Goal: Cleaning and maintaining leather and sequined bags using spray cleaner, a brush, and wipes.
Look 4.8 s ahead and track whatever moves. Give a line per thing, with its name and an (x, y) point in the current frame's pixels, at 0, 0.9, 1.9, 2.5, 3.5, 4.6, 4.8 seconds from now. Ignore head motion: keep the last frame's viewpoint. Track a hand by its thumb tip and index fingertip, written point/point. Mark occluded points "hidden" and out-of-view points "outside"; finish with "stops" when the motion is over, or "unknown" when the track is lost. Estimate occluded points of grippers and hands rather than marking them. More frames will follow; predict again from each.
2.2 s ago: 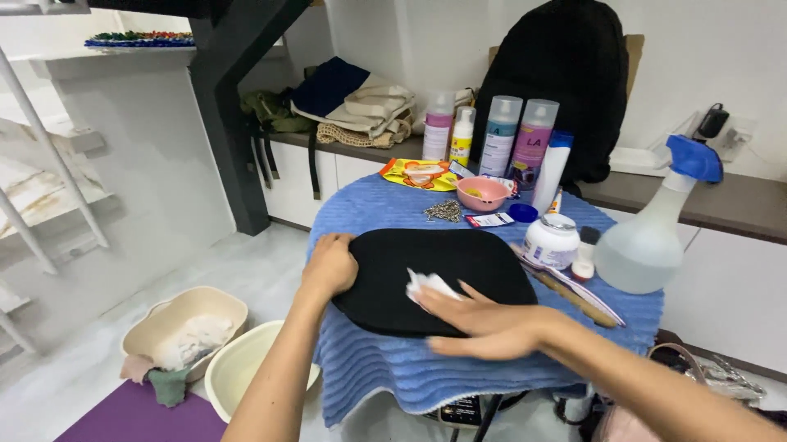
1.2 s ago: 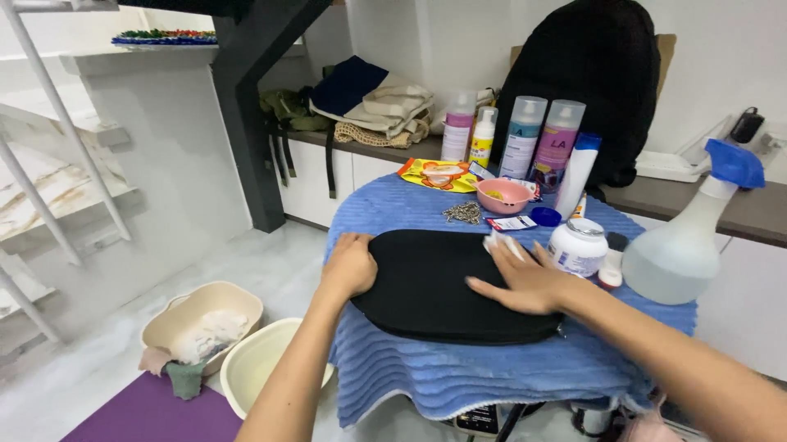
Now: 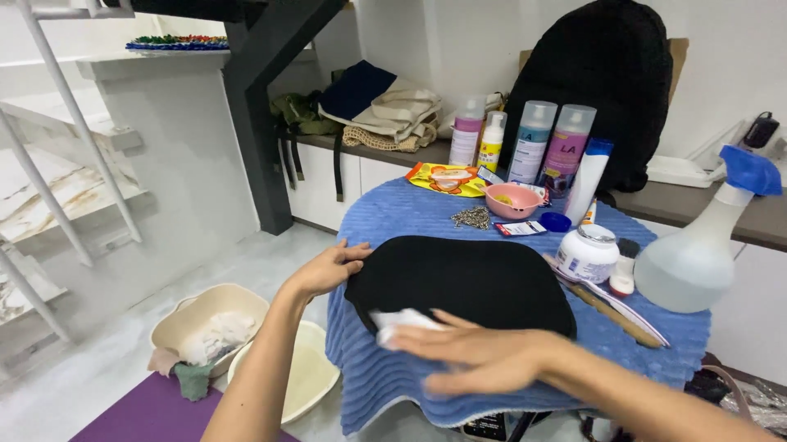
black zippered pouch: (460, 290) (457, 294) (450, 297) (459, 291) (457, 291) (458, 309) (458, 300)
white wipe: (403, 325) (534, 257) (448, 241) (361, 329) (438, 364) (443, 287) (520, 253)
left hand: (358, 264)/(375, 251) (360, 262)/(371, 251) (358, 262)/(370, 252) (353, 266)/(356, 230) (357, 266)/(360, 239) (390, 318)/(390, 270) (380, 260)/(392, 250)
right hand: (427, 376)/(387, 333) (524, 285)/(511, 262) (413, 275)/(437, 241) (360, 383)/(348, 350) (414, 362)/(414, 368) (493, 297)/(455, 285) (504, 262)/(514, 242)

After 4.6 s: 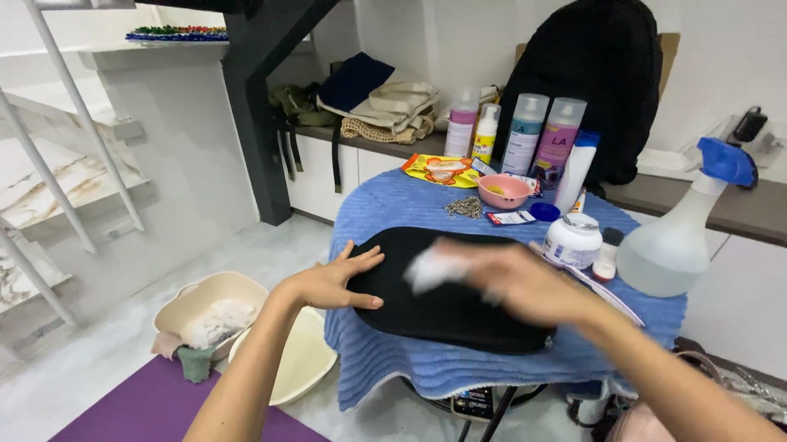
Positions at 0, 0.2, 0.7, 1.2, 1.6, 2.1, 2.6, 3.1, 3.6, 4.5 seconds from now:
black zippered pouch: (449, 292) (450, 285) (448, 284) (445, 291) (448, 284) (451, 290) (450, 287) (445, 286) (453, 293) (471, 303)
white wipe: (433, 269) (510, 241) (397, 344) (441, 235) (432, 308) (395, 257) (506, 243) (424, 326) (646, 292) (513, 246)
left hand: (384, 300)/(385, 256) (376, 247)/(388, 237) (371, 250)/(387, 239) (371, 250)/(387, 239) (373, 250)/(388, 239) (371, 251)/(387, 240) (371, 250)/(388, 239) (370, 249)/(384, 240) (525, 377)/(521, 325) (482, 263)/(475, 257)
right hand: (478, 278)/(445, 267) (493, 249)/(504, 231) (416, 327)/(383, 341) (401, 274)/(430, 237) (448, 354)/(427, 307) (369, 307)/(379, 260) (466, 264)/(496, 242) (446, 381)/(413, 331) (654, 292)/(650, 270) (534, 285)/(525, 231)

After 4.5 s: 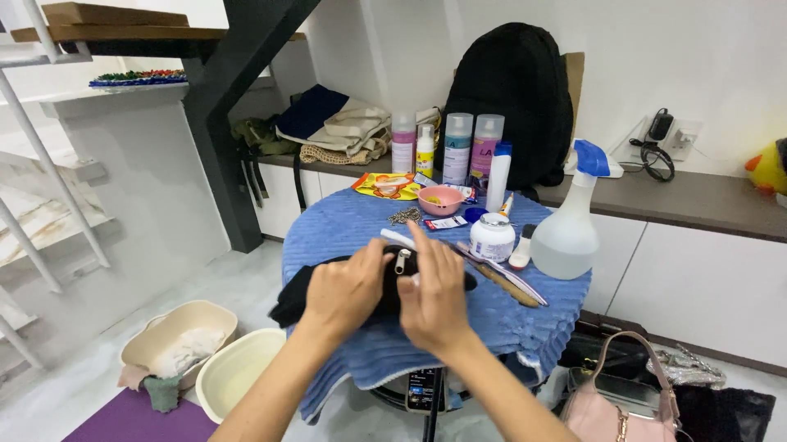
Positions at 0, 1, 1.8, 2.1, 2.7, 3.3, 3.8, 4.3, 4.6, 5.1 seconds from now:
black zippered pouch: (373, 290) (367, 293) (358, 303) (366, 301) (353, 296) (359, 296) (380, 287) (384, 269) (372, 276) (379, 292)
white wipe: (398, 238) (384, 253) (410, 273) (352, 253) (406, 284) (391, 299) (353, 275) (380, 200) (399, 214) (345, 251)
left hand: (384, 257)/(379, 252) (391, 268)/(387, 260) (406, 260)/(396, 275) (340, 247)/(347, 260) (402, 294)/(390, 306) (402, 313)/(390, 292) (342, 287)/(351, 269) (371, 216)/(391, 192) (403, 230)/(407, 215) (352, 264)/(351, 252)
right hand: (412, 268)/(411, 227) (369, 321)/(397, 232) (434, 257)/(435, 293) (437, 255)/(437, 294) (433, 258)/(434, 284) (448, 251)/(450, 294) (415, 254)/(425, 252) (403, 203)/(428, 209) (410, 205)/(430, 223) (409, 215)/(425, 252)

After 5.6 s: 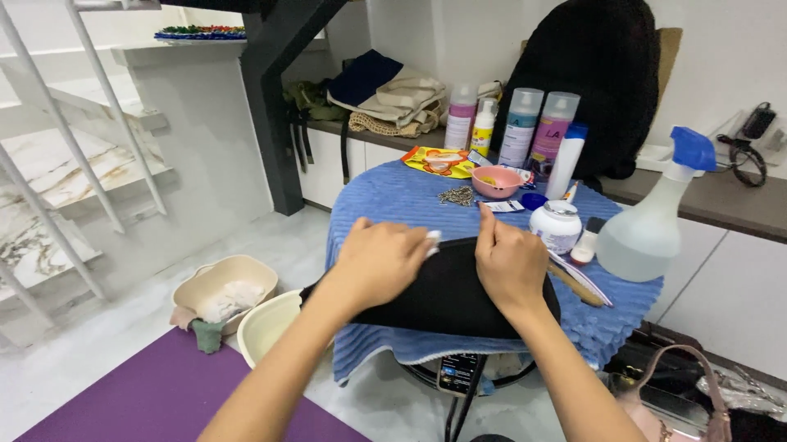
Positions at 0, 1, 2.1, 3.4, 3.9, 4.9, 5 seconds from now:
black zippered pouch: (433, 289) (420, 298) (420, 308) (421, 237) (456, 276) (469, 270) (469, 270)
white wipe: (432, 242) (375, 255) (371, 276) (328, 178) (373, 200) (456, 196) (455, 203)
spray bottle with blue trigger: (644, 222) (644, 222) (644, 222) (644, 222) (644, 222) (658, 214) (657, 217)
left hand: (433, 244)/(424, 254) (367, 263)/(380, 267) (372, 279)/(364, 290) (338, 184)/(347, 188) (362, 187)/(371, 199) (453, 179)/(450, 207) (453, 171)/(440, 203)
right hand: (482, 211)/(490, 258) (472, 228)/(477, 275) (470, 231)/(476, 281) (480, 153)/(485, 196) (493, 206)/(495, 197) (647, 123)/(641, 161) (640, 119)/(632, 162)

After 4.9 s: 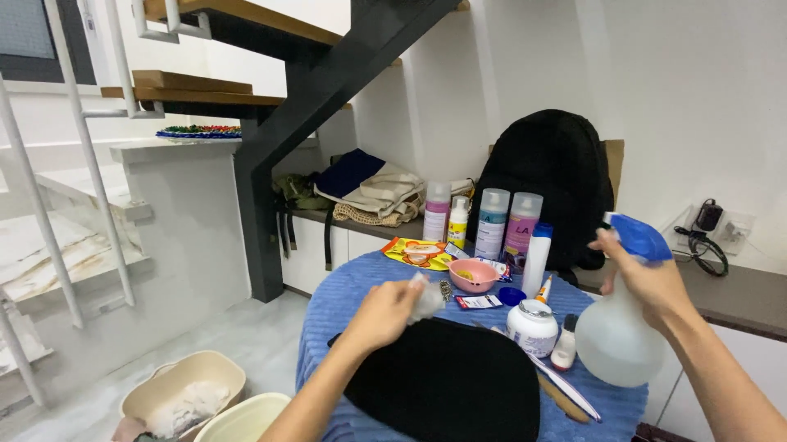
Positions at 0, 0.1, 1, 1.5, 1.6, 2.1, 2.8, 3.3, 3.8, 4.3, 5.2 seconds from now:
black zippered pouch: (443, 381) (443, 381) (443, 381) (443, 381) (443, 381) (443, 381) (443, 381) (431, 386) (420, 372) (416, 371) (427, 375)
white wipe: (425, 298) (424, 306) (438, 306) (457, 302) (458, 304) (437, 298) (355, 284) (374, 285) (429, 279) (413, 283) (342, 276)
spray bottle with blue trigger: (621, 319) (620, 325) (561, 420) (569, 416) (569, 415) (625, 367) (618, 331) stops
left hand: (422, 282)/(420, 310) (421, 275)/(410, 306) (438, 280)/(438, 283) (435, 284)/(446, 281) (438, 279)/(452, 285) (416, 281)/(431, 278) (348, 257)/(361, 272) (364, 272)/(377, 276) (419, 277)/(421, 270) (402, 292)/(409, 287) (338, 269)/(339, 270)
right hand: (595, 233)/(597, 267) (588, 231)/(588, 269) (472, 321)/(496, 358) (486, 316)/(509, 356) (488, 312)/(502, 346) (571, 258)/(574, 271) (631, 270)/(692, 265) (438, 316)/(439, 314) (427, 298)/(428, 295) (427, 295)/(425, 293) (418, 312)/(432, 330)

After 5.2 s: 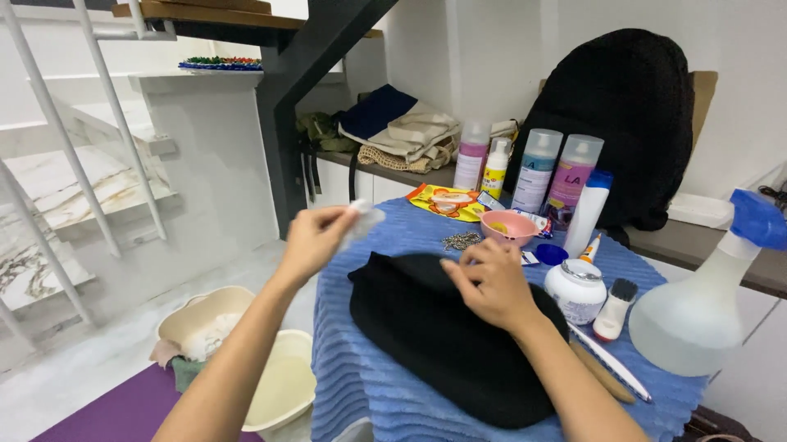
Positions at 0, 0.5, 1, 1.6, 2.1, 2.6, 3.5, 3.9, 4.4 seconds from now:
black zippered pouch: (453, 335) (454, 334) (445, 326) (439, 322) (435, 323) (438, 328) (438, 343) stops
white wipe: (363, 220) (445, 232) (442, 242) (385, 245) (330, 263) (350, 271) (448, 262) (463, 267) (467, 306)
left hand: (359, 211)/(360, 213) (443, 221)/(448, 221) (436, 248)/(442, 245) (384, 255)/(387, 246) (333, 273)/(337, 266) (360, 287)/(357, 275) (433, 229)/(457, 229) (433, 258)/(434, 231) (447, 264)/(460, 259)
right hand: (446, 265)/(461, 286) (470, 276)/(487, 283) (470, 254)/(474, 251) (467, 253)/(476, 252) (463, 257)/(472, 256) (458, 257)/(454, 259) (478, 238)/(436, 241) (481, 256)/(464, 253) (477, 270)/(486, 286)

